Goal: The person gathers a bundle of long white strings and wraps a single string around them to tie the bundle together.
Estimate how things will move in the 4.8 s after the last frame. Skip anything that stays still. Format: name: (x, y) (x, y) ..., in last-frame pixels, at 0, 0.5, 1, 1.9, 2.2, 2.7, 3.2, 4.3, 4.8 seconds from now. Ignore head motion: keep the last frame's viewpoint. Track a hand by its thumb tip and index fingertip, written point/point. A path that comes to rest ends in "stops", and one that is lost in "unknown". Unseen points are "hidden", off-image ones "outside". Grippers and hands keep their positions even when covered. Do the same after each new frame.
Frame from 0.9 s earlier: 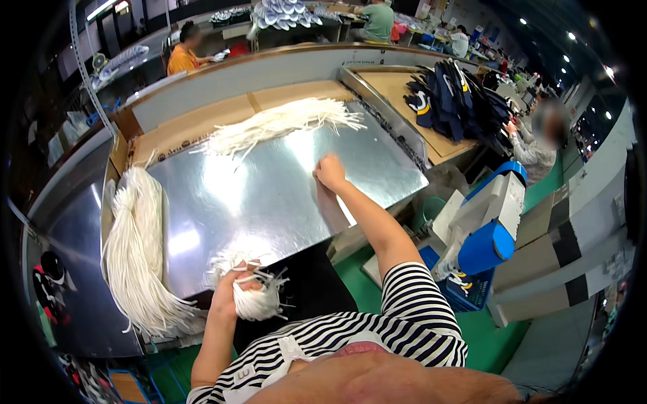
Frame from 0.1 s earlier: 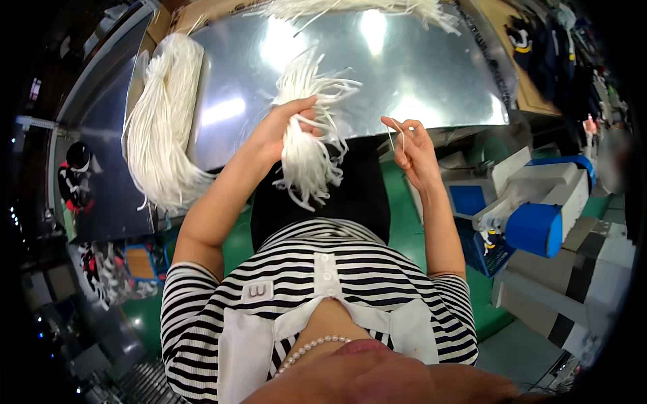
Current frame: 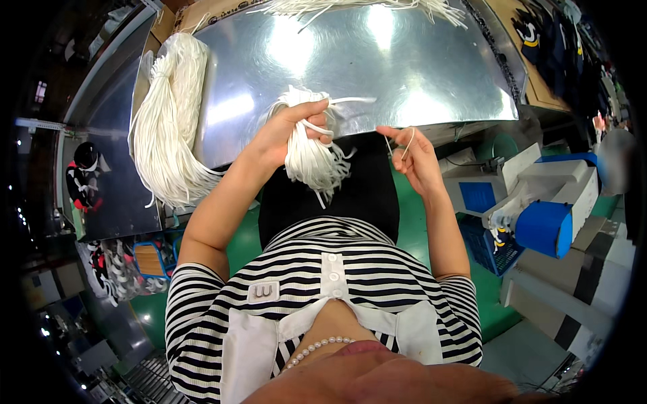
bundle of white strings: (309, 144) (321, 141) (321, 158) (324, 196) (313, 206) (330, 196) (329, 190) (386, 175) (357, 176)
single thin white tying string: (406, 142) (365, 150) (391, 158) (358, 166) (348, 182) (357, 182) (366, 178) (407, 173) (368, 143)
left hand: (322, 102)/(321, 106) (329, 108)/(338, 100) (326, 119)/(327, 127) (345, 195)/(341, 198) (341, 201)/(334, 204) (335, 213)/(335, 214) (323, 209)/(329, 208) (378, 170)/(392, 167) (359, 158)/(368, 122)
right hand: (410, 129)/(398, 139) (346, 155)/(343, 130) (363, 160)/(390, 117) (333, 195)/(319, 150) (328, 213)/(310, 167) (350, 211)/(323, 175) (369, 200)/(359, 182) (399, 178)/(400, 164) (394, 167)/(391, 155)

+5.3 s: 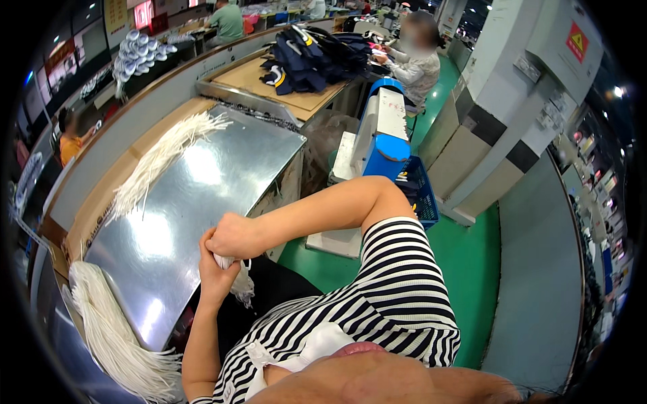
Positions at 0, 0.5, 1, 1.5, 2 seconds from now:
bundle of white strings: (236, 275) (235, 273) (233, 271) (209, 263) (196, 266)
single thin white tying string: (228, 263) (239, 271) (251, 280) (241, 284) hidden
left hand: (239, 260)/(214, 228) (236, 272)/(228, 238) (222, 271)/(217, 239) (198, 253)/(188, 223) (181, 242)/(173, 227)
right hand: (234, 252)/(224, 244) (248, 270)/(225, 253) (241, 287)/(222, 262) (232, 268)/(224, 283) (239, 290)/(240, 261)

